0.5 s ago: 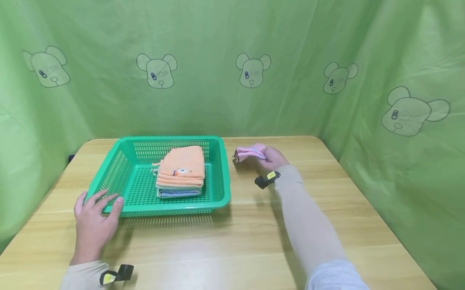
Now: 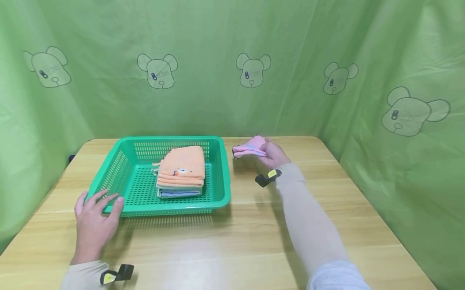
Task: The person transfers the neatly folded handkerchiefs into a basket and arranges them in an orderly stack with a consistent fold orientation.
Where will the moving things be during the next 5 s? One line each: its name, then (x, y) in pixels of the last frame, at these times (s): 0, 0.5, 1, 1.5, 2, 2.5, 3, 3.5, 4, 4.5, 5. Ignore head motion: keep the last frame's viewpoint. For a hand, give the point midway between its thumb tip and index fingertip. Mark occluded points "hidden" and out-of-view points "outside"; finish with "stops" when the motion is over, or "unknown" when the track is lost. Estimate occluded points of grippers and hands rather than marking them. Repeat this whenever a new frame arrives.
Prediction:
folded pink handkerchief: (250, 147) (248, 144) (247, 139) (244, 136) (237, 135) (231, 134) (225, 134) (217, 135) (209, 138) (200, 142) (189, 144)
right hand: (269, 143) (269, 135) (269, 131) (265, 129) (257, 128) (252, 127) (244, 126) (237, 128) (229, 130) (220, 135) (209, 137)

